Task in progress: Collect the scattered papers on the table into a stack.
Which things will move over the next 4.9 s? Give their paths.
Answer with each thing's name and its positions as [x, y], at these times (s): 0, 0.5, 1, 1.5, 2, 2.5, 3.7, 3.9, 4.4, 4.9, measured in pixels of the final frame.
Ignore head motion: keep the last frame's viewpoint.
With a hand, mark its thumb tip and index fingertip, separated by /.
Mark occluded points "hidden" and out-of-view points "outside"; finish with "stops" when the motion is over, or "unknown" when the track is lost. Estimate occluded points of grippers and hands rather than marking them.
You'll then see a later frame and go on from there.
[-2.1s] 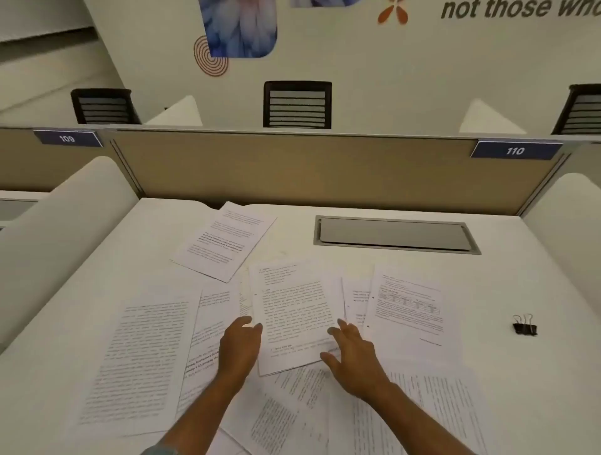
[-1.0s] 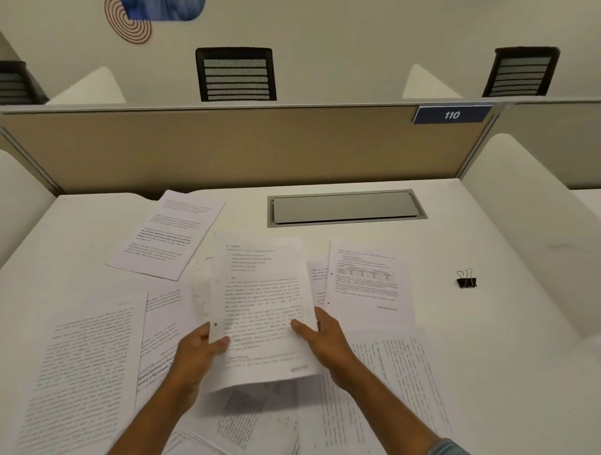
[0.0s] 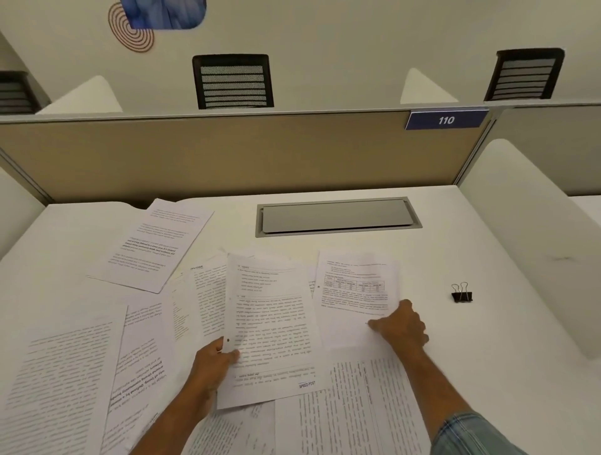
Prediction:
printed sheet with small table: [357, 296] [396, 239] [272, 337] [260, 331] [238, 324] [241, 331] [285, 370] [281, 369] [261, 370] [251, 377]
hole-punched text sheet: [270, 330] [261, 334] [214, 348] hidden hidden hidden hidden hidden hidden hidden
sheet with long text lines: [349, 405] [349, 405] [349, 405] [349, 405] [347, 424] [349, 383] hidden hidden hidden hidden
left hand: [239, 354]/[239, 338] [229, 358]/[232, 343] [205, 329]/[224, 336] [219, 350]/[219, 334] [200, 351]/[192, 334] [199, 368]/[199, 349] [248, 400]/[252, 380] [241, 404]/[246, 381] [211, 421]/[221, 398] [188, 430]/[202, 412]
right hand: [368, 323]/[397, 312] [428, 255]/[425, 252] [305, 318]/[304, 315] [323, 327]/[328, 316] [348, 376]/[348, 345] [375, 331]/[370, 336] [328, 393]/[326, 374] [338, 346]/[330, 357] [265, 291]/[283, 290] [265, 297]/[267, 296]

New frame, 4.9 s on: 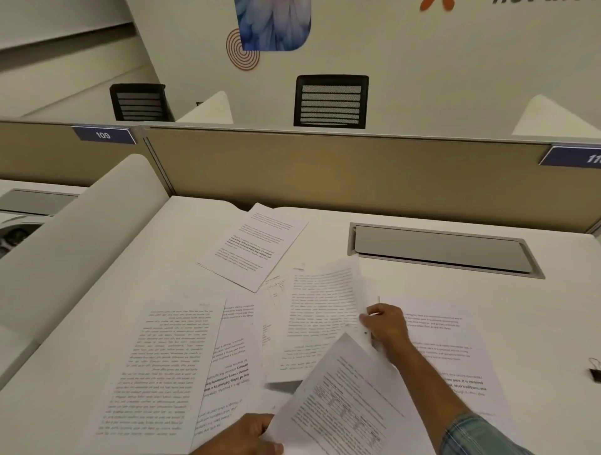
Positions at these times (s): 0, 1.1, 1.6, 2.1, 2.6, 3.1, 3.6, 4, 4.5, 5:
printed sheet with small table: [346, 403] [316, 398] [297, 411] [247, 412] [260, 419] [318, 417] [359, 371] [362, 366] [376, 370] [396, 379]
grayish printed sheet: hidden hidden hidden outside outside [386, 374] hidden hidden hidden hidden
hole-punched sheet with bold paragraph: [451, 356] [451, 356] [451, 356] [451, 356] [451, 356] [451, 356] [451, 356] [460, 379] [470, 376] [496, 389]
left hand: [287, 441]/[302, 427] [278, 439]/[277, 411] [268, 445]/[269, 418] [228, 454]/[227, 424] outside/[241, 442] [289, 444]/[288, 420] [333, 394]/[326, 370] [340, 391]/[329, 364] [352, 392]/[340, 365] [369, 405]/[362, 375]
right hand: [360, 321]/[363, 320] [379, 406]/[370, 402] [351, 399]/[352, 390] outside/[384, 388] [399, 423]/[393, 430] [395, 444]/[392, 434] [476, 413]/[518, 400] [463, 417]/[506, 404] [486, 416]/[495, 396] [508, 442]/[503, 424]

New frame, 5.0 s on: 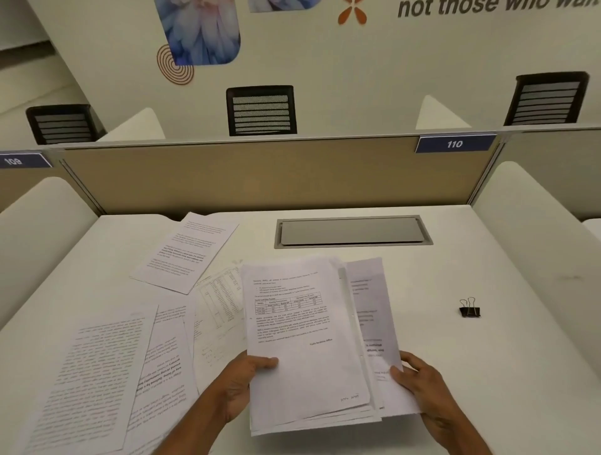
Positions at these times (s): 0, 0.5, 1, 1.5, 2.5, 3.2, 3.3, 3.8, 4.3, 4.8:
printed sheet with small table: [303, 341] [294, 344] [175, 359] [45, 383] [50, 385] [85, 396] [85, 397] [86, 394] [89, 384] [85, 387]
hole-punched sheet with bold paragraph: [377, 333] [356, 317] hidden hidden hidden hidden hidden hidden hidden hidden
sheet of dense text: [86, 385] [86, 385] [86, 385] [86, 385] [113, 358] hidden hidden hidden hidden hidden
sheet with bold paragraph: [164, 377] [164, 377] [164, 377] [164, 377] [164, 377] [164, 377] [164, 377] [165, 395] [174, 368] hidden
left hand: [279, 367]/[276, 344] [271, 375]/[266, 351] [151, 391]/[153, 365] [12, 415]/[32, 392] [6, 415]/[45, 383] [57, 415]/[71, 393] [53, 417]/[67, 395] [48, 422]/[64, 398] [46, 417]/[68, 394] [49, 402]/[62, 375]
right hand: [390, 372]/[388, 360] [343, 348]/[338, 343] [219, 334]/[208, 344] [125, 354]/[133, 365] [124, 377]/[120, 367] [170, 362]/[179, 358] [182, 373]/[199, 360] [168, 398]/[173, 392] [166, 383]/[166, 378] [111, 380]/[126, 371]

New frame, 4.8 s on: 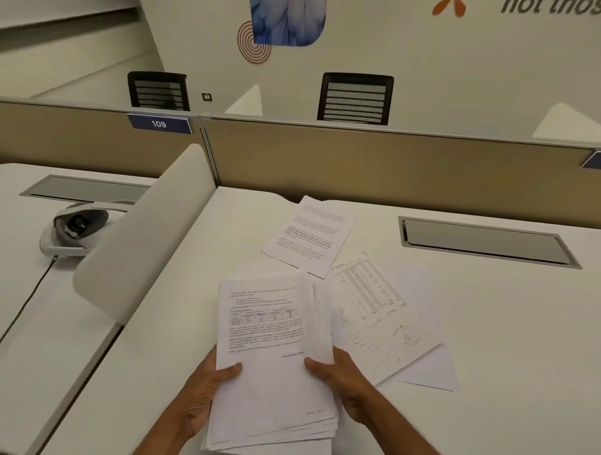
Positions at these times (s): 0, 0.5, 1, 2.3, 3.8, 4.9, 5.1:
printed sheet with small table: [272, 356] [262, 347] [223, 326] [257, 352] [286, 367] [250, 352] [241, 339]
sheet with bold paragraph: hidden [306, 306] [306, 306] [326, 320] [335, 327] hidden hidden
left hand: [245, 364]/[242, 340] [238, 358]/[241, 335] [210, 338]/[208, 317] [238, 363]/[236, 346] [270, 378]/[265, 358] [232, 361]/[231, 340] [224, 353]/[222, 333]
right hand: [304, 355]/[304, 347] [291, 347]/[288, 337] [323, 337]/[353, 311] [341, 353]/[342, 333] [319, 385]/[320, 367] [280, 347]/[288, 331] [287, 323]/[297, 317]

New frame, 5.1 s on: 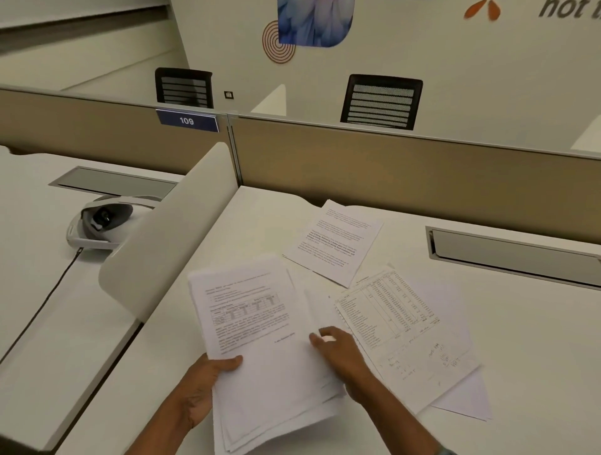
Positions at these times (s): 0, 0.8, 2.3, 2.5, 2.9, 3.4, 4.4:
printed sheet with small table: [263, 347] [258, 344] [332, 322] [327, 326] [331, 326] [331, 342] [400, 363]
spreadsheet page with handwriting: [406, 335] [406, 335] [407, 336] [401, 334] [407, 333] [398, 329] [456, 351]
left hand: [245, 361]/[243, 339] [239, 366]/[239, 347] [316, 333]/[306, 316] [310, 338]/[299, 321] [321, 351]/[312, 332] [322, 370]/[303, 350] [392, 394]/[367, 364]
right hand: [312, 334]/[321, 328] [350, 352]/[345, 341] [437, 350]/[462, 327] [433, 353]/[455, 335] [452, 358]/[462, 351] [440, 348]/[443, 342] [474, 391]/[453, 388]

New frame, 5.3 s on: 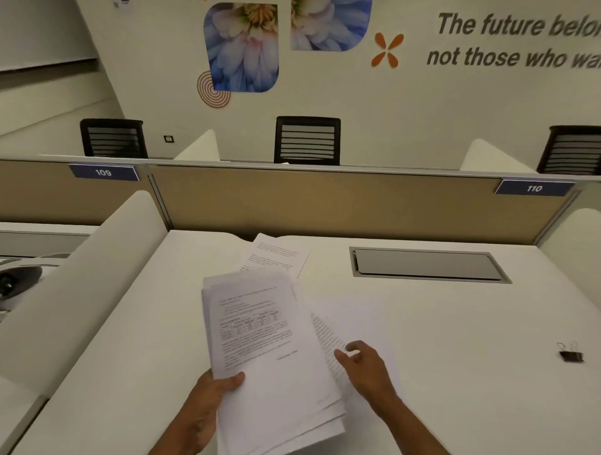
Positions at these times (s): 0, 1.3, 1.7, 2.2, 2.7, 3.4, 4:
printed sheet with small table: [270, 358] [243, 358] [259, 368] [301, 381] [326, 378] [328, 372] [308, 359]
sheet with block of text: [331, 345] [329, 356] [331, 342] [353, 336] hidden hidden hidden
left hand: [253, 375]/[246, 358] [234, 385]/[227, 365] [244, 393]/[236, 373] [284, 399]/[279, 388] [300, 389]/[298, 375] [311, 389]/[303, 369] [289, 373]/[282, 358]
right hand: [334, 352]/[342, 353] [349, 378]/[367, 351] [363, 367]/[368, 365] [372, 409]/[364, 388] [387, 368]/[371, 382] [388, 364]/[401, 360] [378, 387]/[397, 356]

